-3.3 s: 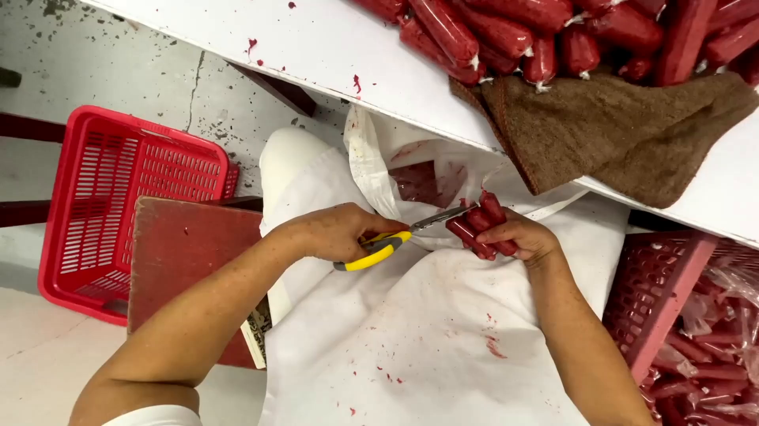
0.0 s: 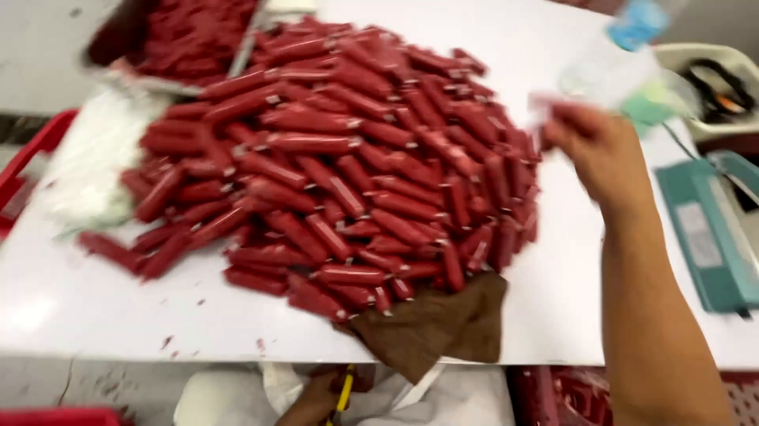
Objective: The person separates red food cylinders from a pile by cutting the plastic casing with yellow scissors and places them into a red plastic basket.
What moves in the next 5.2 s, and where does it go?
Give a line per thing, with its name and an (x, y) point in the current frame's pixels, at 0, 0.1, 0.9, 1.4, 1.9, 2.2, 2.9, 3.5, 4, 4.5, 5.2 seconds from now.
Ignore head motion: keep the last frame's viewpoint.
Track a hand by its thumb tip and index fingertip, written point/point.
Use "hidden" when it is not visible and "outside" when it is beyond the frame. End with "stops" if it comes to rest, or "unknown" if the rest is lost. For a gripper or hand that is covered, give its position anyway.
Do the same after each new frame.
yellow-handled scissors: hidden (343, 384) (355, 379) (353, 373) (357, 374) (359, 375) (365, 378) (364, 378) (357, 385) outside outside
bunch of red sausages: hidden hidden hidden outside outside outside outside outside outside (414, 403) (394, 411)
right hand: (542, 124)/(535, 104) (647, 300)/(639, 289) outside outside outside outside outside outside outside (413, 421)/(401, 400) outside/(380, 410)

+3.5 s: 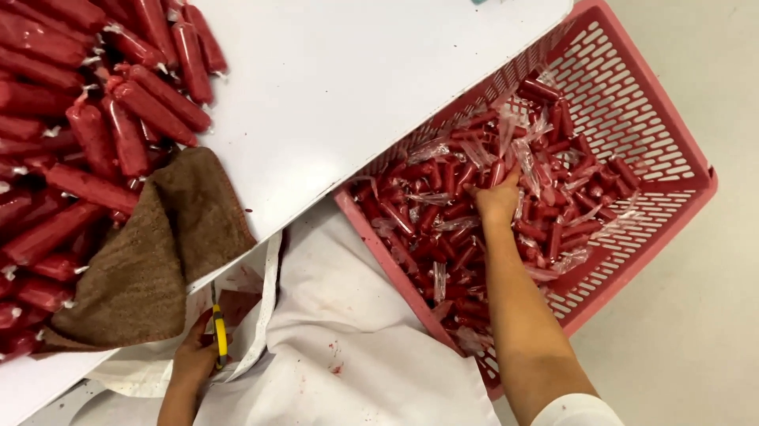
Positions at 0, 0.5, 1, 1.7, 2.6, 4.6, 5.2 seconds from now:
yellow-handled scissors: (218, 316) (213, 328) outside outside outside (151, 370) (217, 321)
bunch of red sausages: (498, 175) (522, 204) (236, 322) (231, 337) (223, 336) hidden hidden
left hand: (228, 339)/(214, 308) (221, 331)/(206, 311) outside outside outside (158, 381)/(161, 344) (215, 338)/(212, 307)
right hand: (468, 189)/(526, 166) (522, 211)/(507, 201) (238, 340)/(231, 324) (245, 349)/(225, 343) (230, 356)/(217, 339) outside (442, 254)/(445, 258)

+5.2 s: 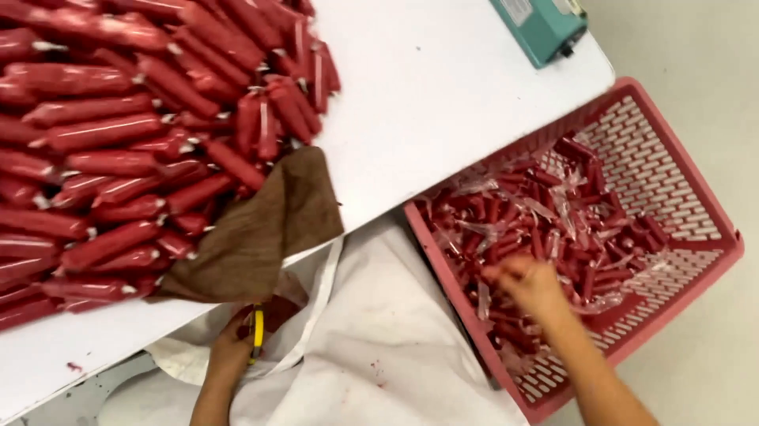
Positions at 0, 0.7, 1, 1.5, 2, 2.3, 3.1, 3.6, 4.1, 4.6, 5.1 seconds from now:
yellow-handled scissors: (259, 319) (266, 313) (268, 310) (269, 308) (268, 311) (266, 310) (266, 313) (266, 313) (267, 314) (268, 315) (238, 341)
bunch of red sausages: hidden (584, 213) (565, 230) (539, 247) (494, 248) (538, 248) (534, 241) (592, 197) (527, 223) (486, 207) (559, 247)
left hand: (255, 335)/(255, 306) (264, 335)/(260, 301) (265, 333)/(263, 298) (270, 326)/(263, 296) (271, 328)/(262, 298) (267, 329)/(261, 299) (268, 331)/(261, 301) (267, 334)/(260, 303) (278, 333)/(261, 307) (277, 335)/(262, 307) (239, 358)/(234, 320)
right hand: (488, 274)/(490, 279) (582, 209)/(584, 206) (545, 236)/(551, 229) (536, 241)/(538, 237) (481, 251)/(488, 247) (527, 238)/(528, 232) (530, 253)/(534, 250) (587, 189)/(618, 176) (512, 234)/(525, 219) (471, 225)/(490, 203) (525, 273)/(543, 272)

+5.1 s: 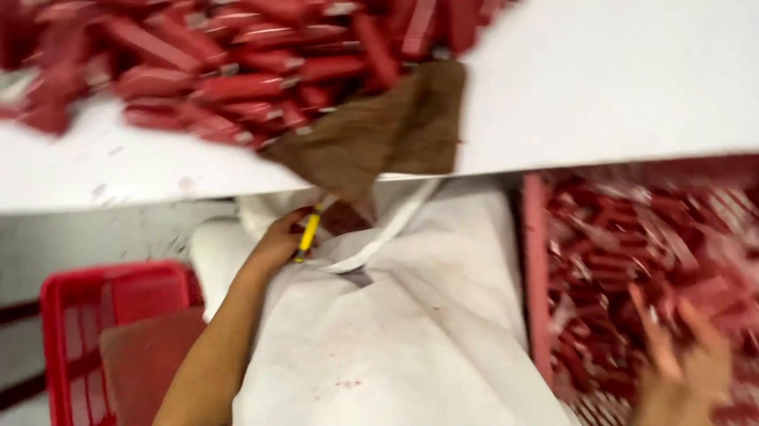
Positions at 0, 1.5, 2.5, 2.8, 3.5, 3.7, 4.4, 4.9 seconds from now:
yellow-handled scissors: (311, 227) (274, 275) (279, 275) (268, 280) (277, 277) (280, 273) (312, 226) (313, 221)
bunch of red sausages: (702, 301) (357, 229) (343, 231) (319, 240) (351, 243) (344, 243) (499, 115) outside
left hand: (307, 242)/(314, 208) (255, 304)/(279, 269) (265, 305)/(286, 268) (254, 309)/(283, 279) (257, 311)/(281, 270) (259, 309)/(285, 271) (314, 242)/(315, 228) (310, 234)/(321, 224)
right hand: (634, 307)/(660, 317) (350, 261)/(361, 239) (336, 267)/(343, 239) (314, 274)/(324, 244) (346, 276)/(353, 253) (344, 274)/(348, 252) (482, 160)/(493, 106) outside

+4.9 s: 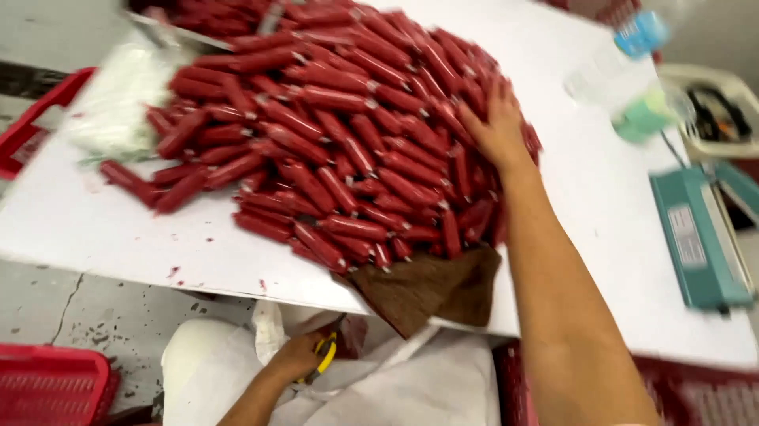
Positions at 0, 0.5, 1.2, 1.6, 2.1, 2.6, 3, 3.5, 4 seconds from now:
yellow-handled scissors: (328, 344) (331, 356) (340, 348) (338, 349) (338, 348) (346, 347) stops
bunch of red sausages: hidden hidden hidden outside outside outside outside outside (558, 422)
left hand: (325, 357)/(332, 349) (327, 364)/(335, 341) (334, 367)/(326, 368) (333, 365)/(322, 368) (332, 364)/(323, 370) (346, 365)/(345, 334) (342, 362)/(339, 334) (350, 364)/(348, 335) (349, 365)/(344, 335)
right hand: (460, 107)/(496, 67) outside outside outside outside outside outside outside outside/(552, 409)

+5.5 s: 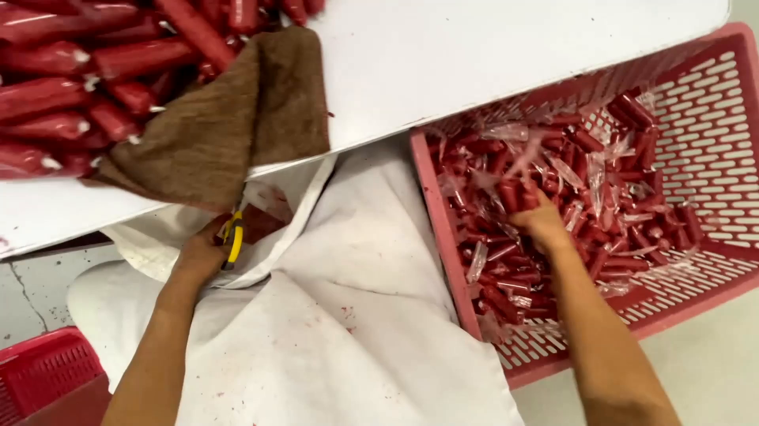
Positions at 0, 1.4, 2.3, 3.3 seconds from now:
yellow-handled scissors: (234, 230) (171, 334) (162, 326) (162, 334)
bunch of red sausages: (517, 194) (270, 235) (233, 262) (241, 260)
left hand: (236, 245)/(227, 214) (158, 369)/(182, 323) (138, 367)/(169, 316) (146, 373)/(177, 326)
right hand: (504, 222)/(520, 185) (274, 256)/(260, 235) (233, 301)/(225, 269) (256, 283)/(241, 259)

